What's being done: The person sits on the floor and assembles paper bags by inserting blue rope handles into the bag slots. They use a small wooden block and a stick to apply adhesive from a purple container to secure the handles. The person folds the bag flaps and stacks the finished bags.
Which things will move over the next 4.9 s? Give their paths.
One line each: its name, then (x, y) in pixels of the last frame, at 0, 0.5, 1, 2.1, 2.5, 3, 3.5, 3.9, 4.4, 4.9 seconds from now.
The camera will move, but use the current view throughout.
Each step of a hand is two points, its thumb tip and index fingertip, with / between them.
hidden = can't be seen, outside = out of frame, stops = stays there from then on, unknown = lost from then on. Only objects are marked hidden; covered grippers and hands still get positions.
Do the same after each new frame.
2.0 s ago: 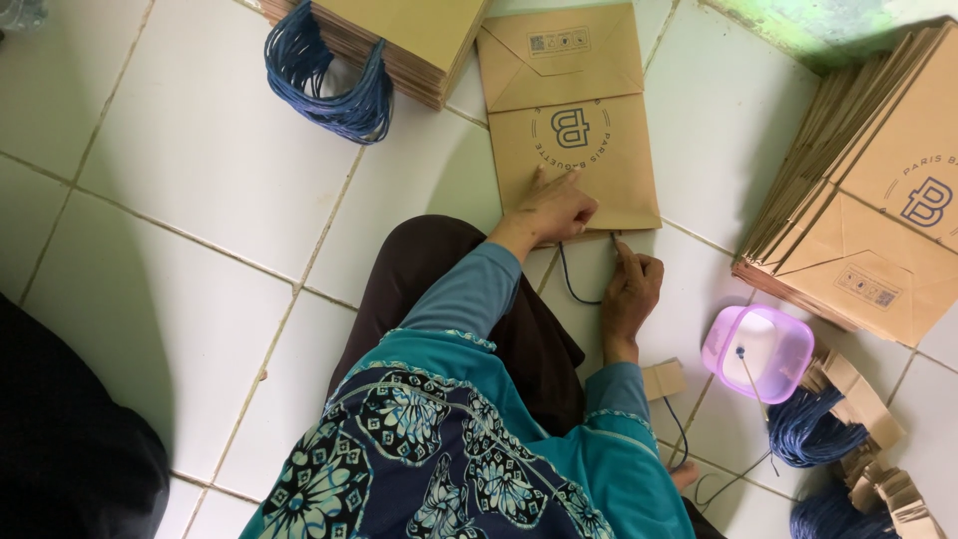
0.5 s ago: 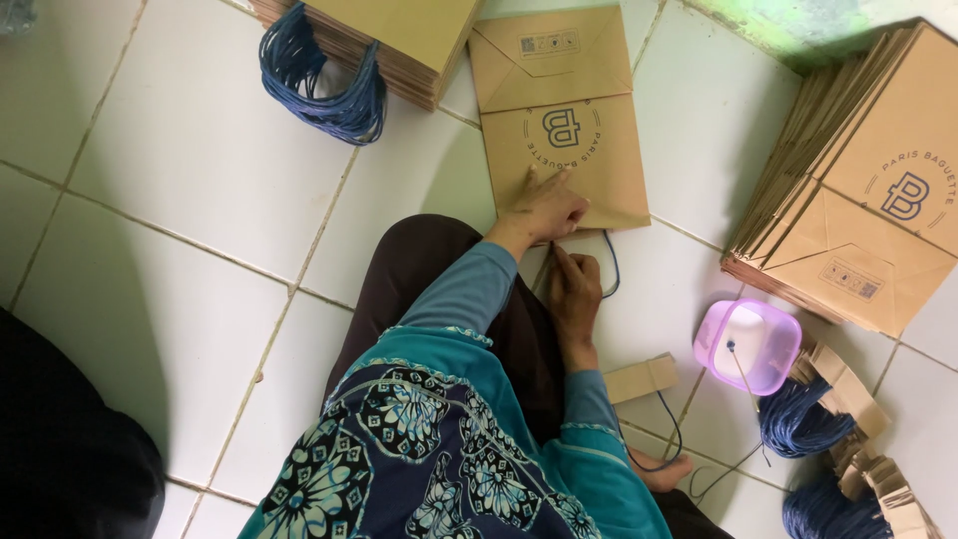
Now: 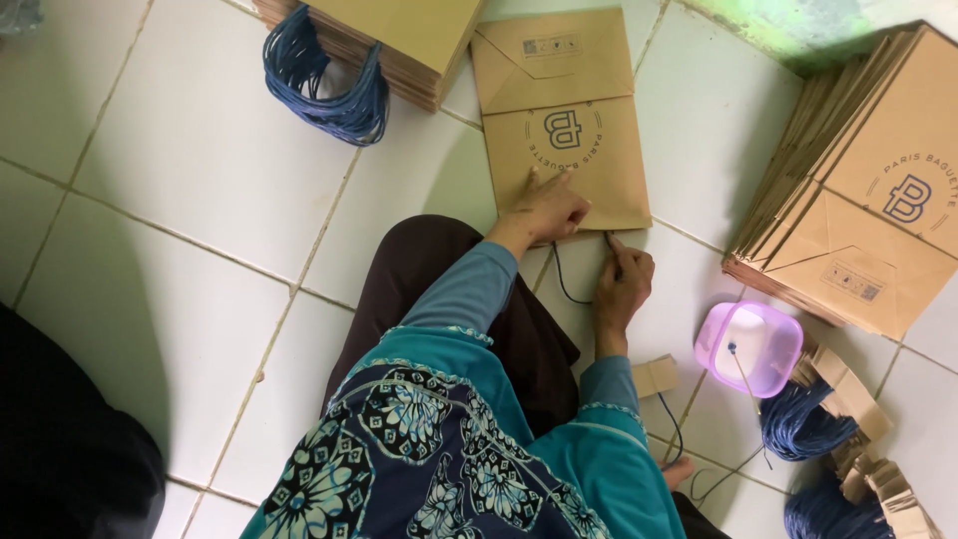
blue rope handle: (576, 277) (578, 277) (573, 277) (607, 274) stops
left hand: (576, 230)/(576, 227) (578, 229)/(577, 229) (577, 230)/(577, 228) (568, 233)/(589, 202) (561, 239)/(574, 201) (564, 234)/(572, 199) (561, 234)/(572, 196) (554, 234)/(568, 191) (552, 254)/(558, 184) (517, 247)/(563, 182)
right hand: (614, 250)/(610, 238) (619, 252)/(609, 236) (612, 251)/(610, 235) (579, 244)/(594, 218) (557, 241)/(572, 210) (576, 207)/(596, 180) (599, 197)/(620, 170) (555, 235)/(571, 206) (535, 247)/(542, 214) (533, 250)/(534, 217)

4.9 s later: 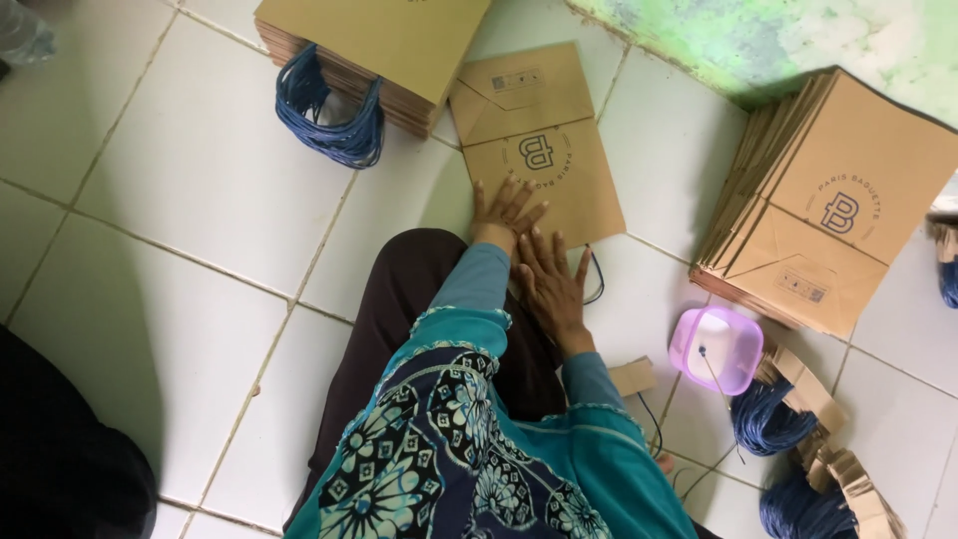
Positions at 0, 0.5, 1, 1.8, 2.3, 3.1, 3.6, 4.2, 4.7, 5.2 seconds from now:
brown paper bag with logo: (536, 150) (536, 148) (547, 156) (552, 163) stops
blue rope handle with cardboard strip: (635, 389) (635, 389) (635, 389) (634, 361) (621, 359) (598, 331) (597, 328) (601, 329) stops
thin glue stick with blue tip: (713, 374) (713, 374) (713, 374) (713, 374) (713, 374) (713, 377) (718, 372) (650, 353) (625, 346) (668, 341)
left hand: (504, 264)/(545, 204) (519, 276)/(545, 204) (526, 276)/(554, 208) (624, 402)/(611, 344) (626, 388)/(631, 328) (624, 336)/(634, 324) (627, 345)/(636, 326) (627, 347)/(640, 327) stops
right hand: (520, 265)/(520, 236) (570, 219)/(593, 198) (582, 319)/(583, 303) (652, 379)/(648, 376) (650, 390)/(652, 381) (716, 396)/(727, 389) (735, 394)/(737, 392) (674, 390)/(677, 398) (646, 381)/(650, 378) (681, 380)/(686, 373)

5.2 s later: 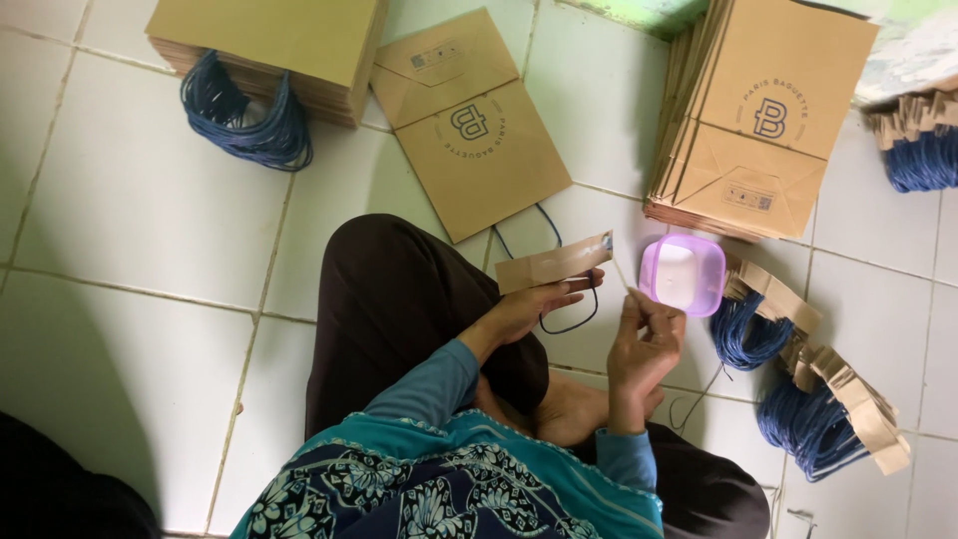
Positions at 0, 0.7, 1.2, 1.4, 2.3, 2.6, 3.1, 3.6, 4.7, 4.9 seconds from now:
thin glue stick with blue tip: (620, 271) (600, 271) (627, 270) (567, 289) (592, 290) (614, 286) (623, 286) (591, 289) (612, 294) (587, 295)
right hand: (632, 302)/(635, 294) (613, 300)/(612, 294) (641, 303)/(641, 296) (585, 315)/(587, 308) (611, 317)/(610, 312) (630, 317)/(627, 309) (645, 313)/(641, 308) (609, 316)/(606, 310) (619, 324)/(620, 316) (602, 326)/(601, 319)

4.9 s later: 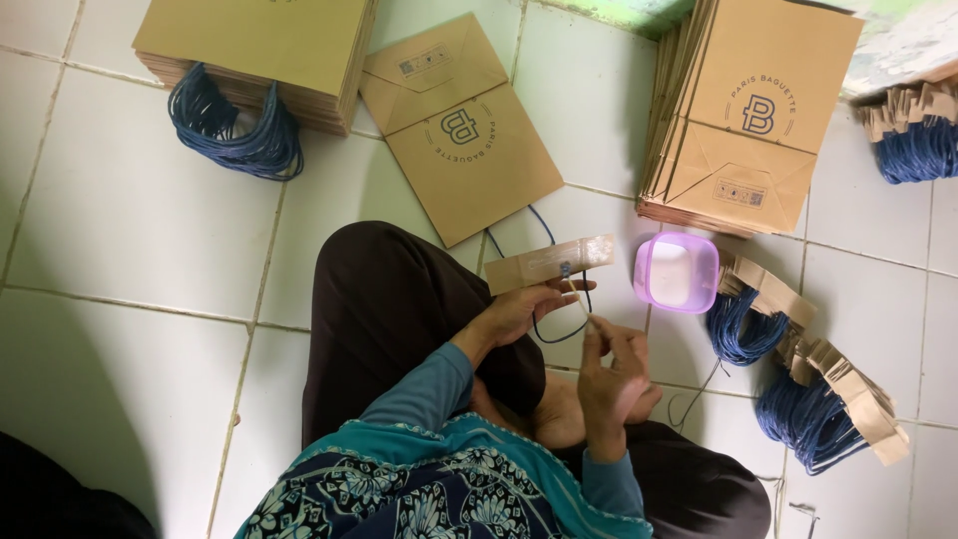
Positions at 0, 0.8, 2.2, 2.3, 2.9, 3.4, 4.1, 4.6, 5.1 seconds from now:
thin glue stick with blue tip: (578, 295) (617, 288) (598, 292) (559, 295) (681, 294) (666, 297) (671, 290) (563, 297) (557, 302)
right hand: (594, 326)/(593, 319) (631, 320)/(631, 313) (604, 320)/(605, 313) (573, 326)/(571, 317) (694, 320)/(696, 313) (679, 309)/(677, 305) (683, 313)/(681, 306) (586, 321)/(582, 316) (578, 326)/(577, 322)

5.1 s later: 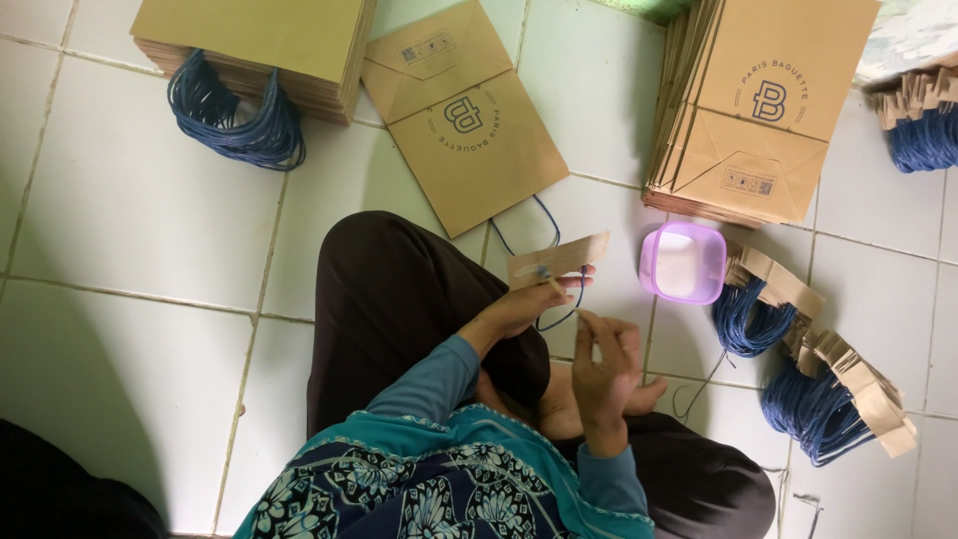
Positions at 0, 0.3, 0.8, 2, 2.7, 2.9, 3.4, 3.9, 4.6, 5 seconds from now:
thin glue stick with blue tip: (561, 292) (536, 292) (542, 285) (531, 295) (571, 293) (560, 291) (572, 294) (563, 296) (592, 290) (606, 287)
left hand: (573, 289)/(590, 270) (580, 296)/(591, 286) (575, 291)/(592, 285) (574, 292)/(588, 283) (572, 295)/(595, 281) (571, 294)/(594, 283) (569, 299)/(595, 272) (603, 283)/(597, 280) (568, 300)/(595, 258) (569, 303)/(597, 261)
right hand: (583, 316)/(582, 312) (557, 314)/(554, 310) (557, 311)/(552, 303) (555, 312)/(552, 305) (602, 310)/(598, 305) (589, 311)/(582, 306) (602, 313)/(596, 308) (592, 312)/(588, 308) (618, 311)/(614, 307) (630, 311)/(627, 306)

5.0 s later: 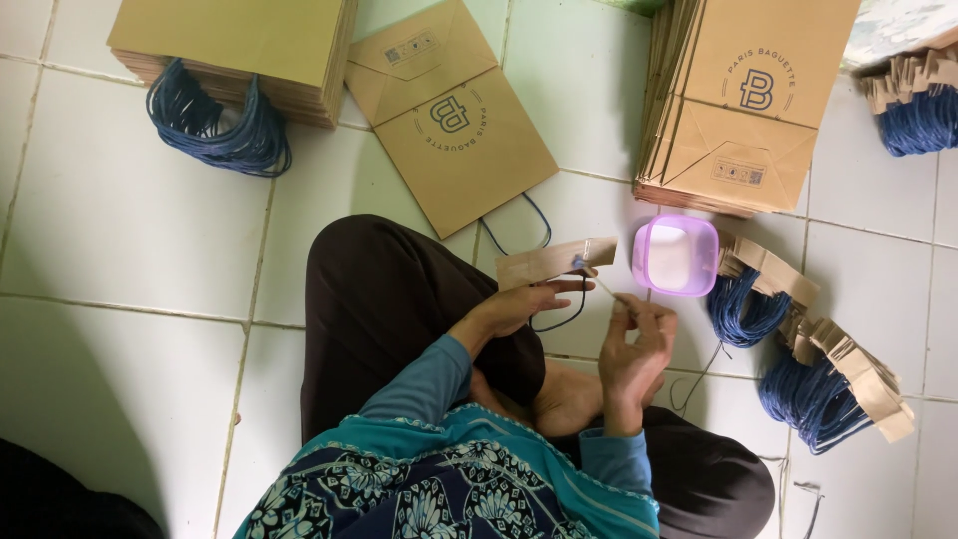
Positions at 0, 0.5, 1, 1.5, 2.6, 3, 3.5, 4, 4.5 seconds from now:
brown paper bag with logo: (449, 114) (449, 114) (449, 114) (449, 114) (452, 118) (465, 125) (488, 132) stops
blue rope handle with cardboard strip: (557, 273) (557, 270) (554, 270) (554, 268) (680, 269) (607, 259) (534, 250) stops
thin glue stick with blue tip: (599, 281) (544, 283) (528, 281) (678, 276) stops
left hand: (561, 299)/(588, 256) (564, 300)/(577, 296) (569, 298)/(591, 301) (560, 297)/(582, 266) (493, 219)/(489, 167) (498, 200)/(503, 199) (510, 213)/(513, 213) (512, 211)/(515, 212) (516, 220)/(518, 216)
right hand: (623, 305)/(619, 300) (570, 302)/(566, 297) (552, 302)/(549, 296) (687, 286)/(696, 283) (703, 294)/(704, 295) (619, 277)/(627, 268) (573, 256)/(572, 249) (565, 234)/(562, 228) (555, 227)/(556, 222)

